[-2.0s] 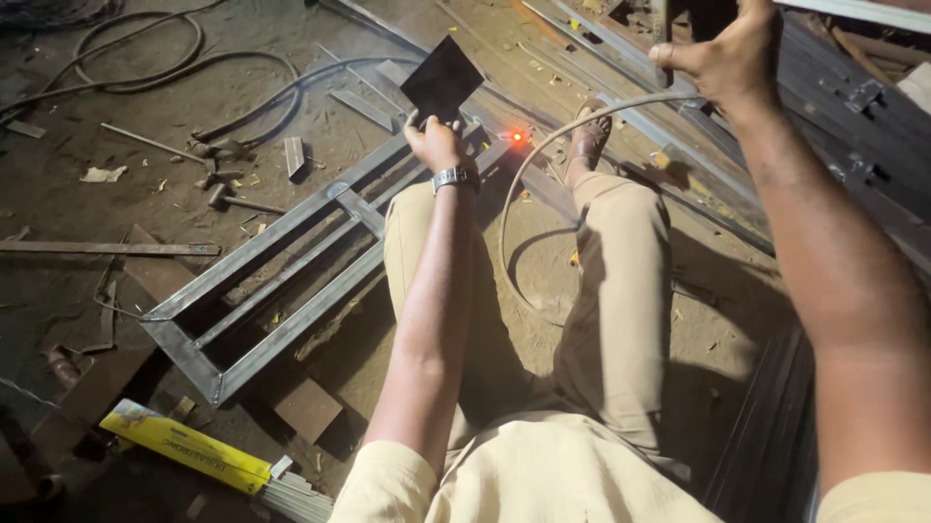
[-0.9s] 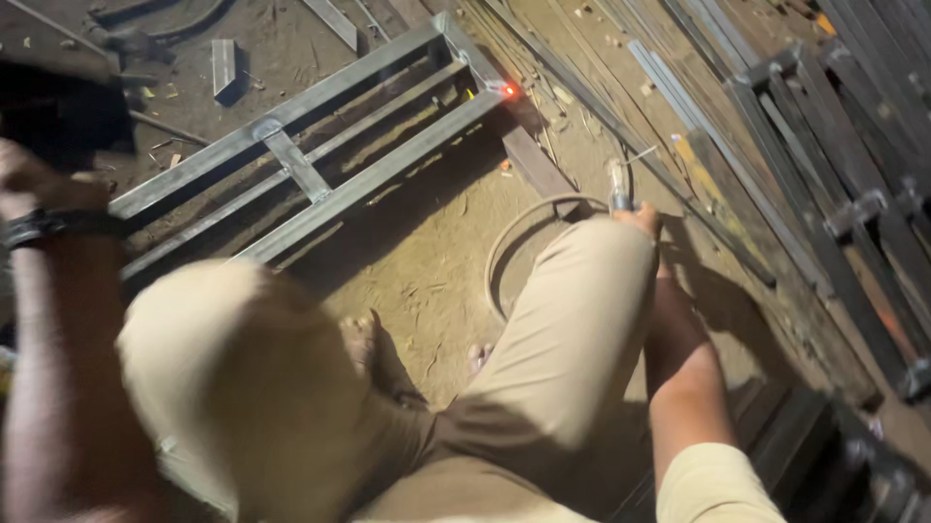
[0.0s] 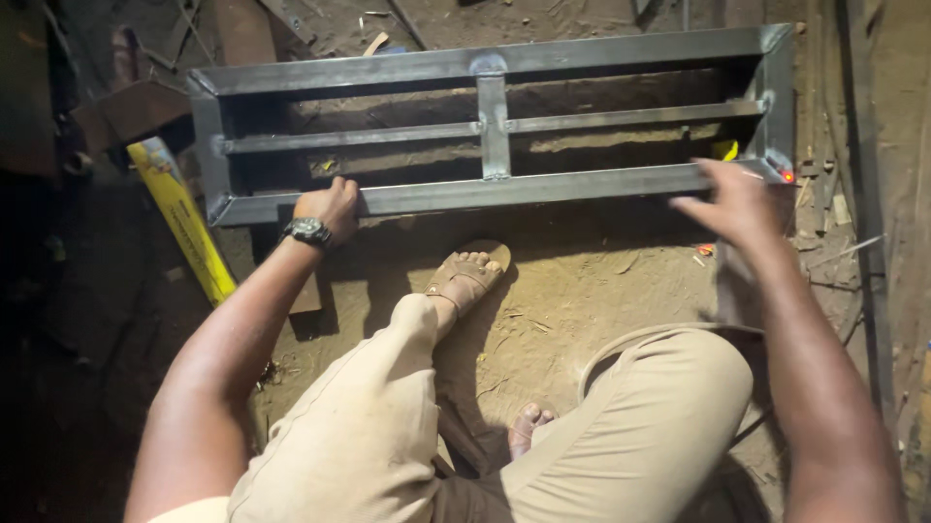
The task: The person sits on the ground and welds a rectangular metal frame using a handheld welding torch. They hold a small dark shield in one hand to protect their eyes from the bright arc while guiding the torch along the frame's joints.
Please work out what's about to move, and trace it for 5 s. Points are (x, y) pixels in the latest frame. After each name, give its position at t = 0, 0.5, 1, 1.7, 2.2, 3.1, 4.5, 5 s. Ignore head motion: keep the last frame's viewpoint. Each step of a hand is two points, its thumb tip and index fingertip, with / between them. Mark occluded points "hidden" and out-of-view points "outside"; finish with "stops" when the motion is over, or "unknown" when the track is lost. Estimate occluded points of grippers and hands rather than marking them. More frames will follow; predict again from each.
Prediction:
rectangular steel tube frame: (493, 126) (495, 123) (500, 125) (542, 108) (494, 74) (481, 114) (479, 121) (486, 105)
left hand: (348, 211)/(346, 195) (351, 215)/(348, 200) (352, 219)/(344, 199) (319, 120)/(281, 79) (288, 24)/outside (342, 91)/(335, 51) (342, 90)/(335, 55) (311, 208)/(303, 212)
right hand: (679, 205)/(701, 162) (600, 199)/(597, 170) (604, 200)/(604, 174) (657, 96)/(686, 56) (586, 142)/(608, 116) (602, 192)/(605, 160) (613, 188)/(613, 169) (616, 174)/(627, 133)

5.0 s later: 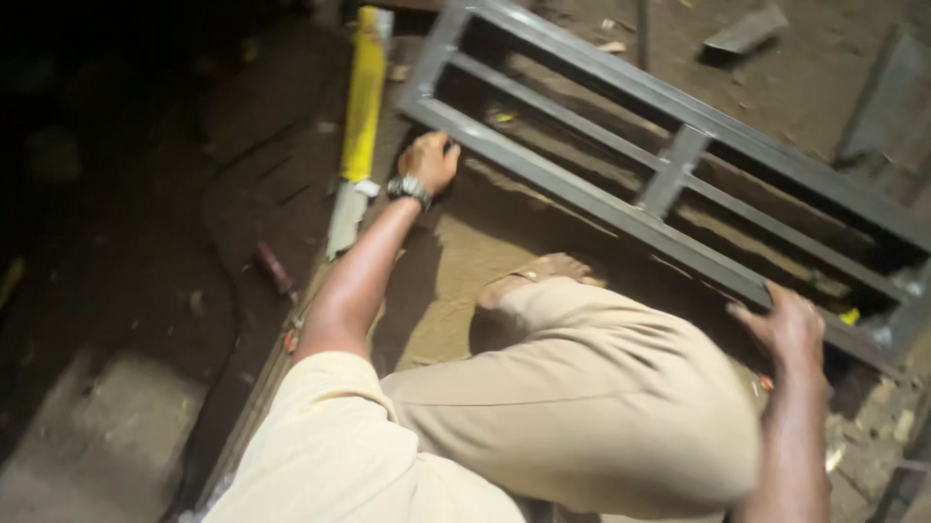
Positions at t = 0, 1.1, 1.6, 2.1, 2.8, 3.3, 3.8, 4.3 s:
rectangular steel tube frame: (671, 171) (747, 122) stops
small dark welding shield glass: hidden hidden hidden (440, 322) (633, 255) (908, 160) (897, 195) outside
bunch of thin welding rods: hidden hidden hidden (457, 253) (830, 255) outside outside outside
left hand: (458, 148)/(449, 146) (411, 201)/(405, 190) (406, 203)/(402, 203) (465, 276)/(467, 274) (877, 173)/outside outside outside outside
right hand: (730, 310)/(768, 284) (726, 283)/(759, 259) (739, 298)/(762, 279) (754, 278)/(766, 257) outside outside outside outside

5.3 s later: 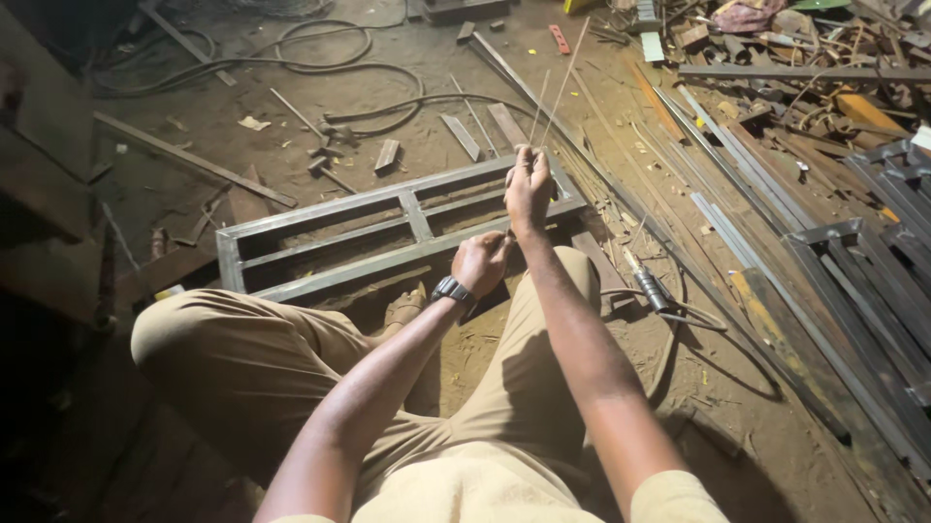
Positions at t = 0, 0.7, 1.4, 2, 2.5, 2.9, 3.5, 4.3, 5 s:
welding torch (electrode holder) with cable: (647, 283) (647, 283) (647, 283) (637, 418) (669, 325) (591, 242) (580, 246) (564, 236) (567, 239)
small dark welding shield glass: (492, 295) (468, 241) (457, 275) (479, 299) (487, 313) (489, 315) (490, 318) stops
bunch of thin welding rods: (541, 123) (527, 124) (512, 192) (534, 242) (538, 250) (536, 253) stops
left hand: (512, 242)/(508, 242) (525, 183)/(527, 155) (501, 232)/(508, 239) (512, 271)/(508, 277) (520, 280)/(514, 288) (519, 282)/(513, 290) stops
right hand: (526, 148)/(515, 155) (517, 133)/(510, 140) (629, 269)/(657, 282) (631, 448)/(657, 441) (676, 378)/(709, 376) (607, 289)/(641, 269) (580, 280)/(612, 270) (541, 280)/(607, 267) (544, 282)/(611, 270)

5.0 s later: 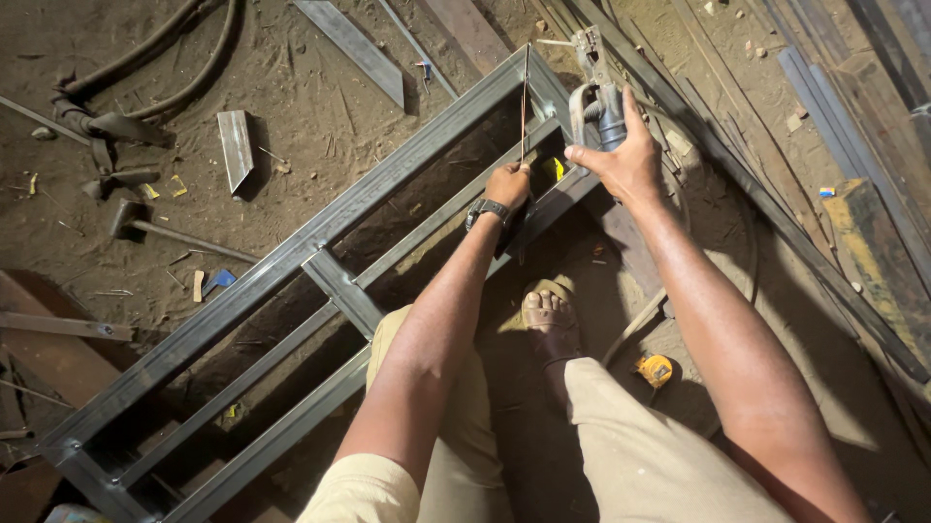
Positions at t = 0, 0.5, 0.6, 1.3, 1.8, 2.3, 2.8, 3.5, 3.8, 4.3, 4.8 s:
right hand: (570, 154)/(635, 89) (567, 153)/(635, 85) (566, 152)/(634, 82) (561, 156)/(625, 83) (563, 159)/(622, 84) (563, 162)/(617, 84) (561, 159)/(617, 84) (566, 161)/(619, 77) (574, 156)/(625, 68) (574, 142)/(623, 72) (570, 147)/(625, 60)

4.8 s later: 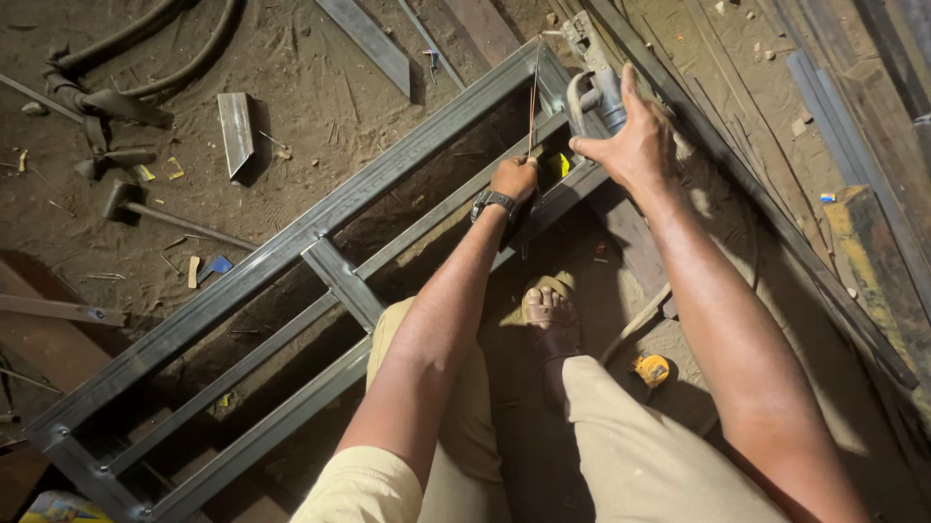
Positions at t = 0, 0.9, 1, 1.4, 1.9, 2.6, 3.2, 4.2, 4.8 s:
welding torch (electrode holder) with cable: (602, 87) (592, 83) (594, 82) (587, 88) (621, 103) (597, 87) (594, 97) (602, 92) (597, 99)
right hand: (576, 144)/(637, 60) (569, 146)/(625, 63) (570, 146)/(627, 61) (569, 149)/(620, 61) (609, 105)/(619, 92) (570, 146)/(629, 66) (565, 150)/(623, 70) (575, 149)/(637, 73) (566, 155)/(625, 77)

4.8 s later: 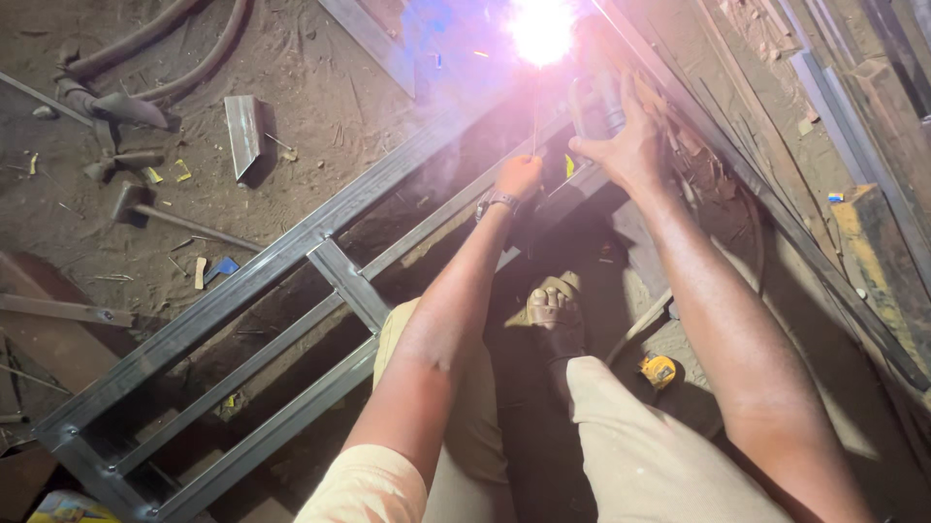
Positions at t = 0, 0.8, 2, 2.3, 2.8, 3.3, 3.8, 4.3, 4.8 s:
left hand: (537, 159)/(538, 168) (536, 151)/(535, 157) (534, 150)/(538, 162) (532, 150)/(533, 158) (533, 154)/(536, 164) (529, 148)/(529, 155) stops

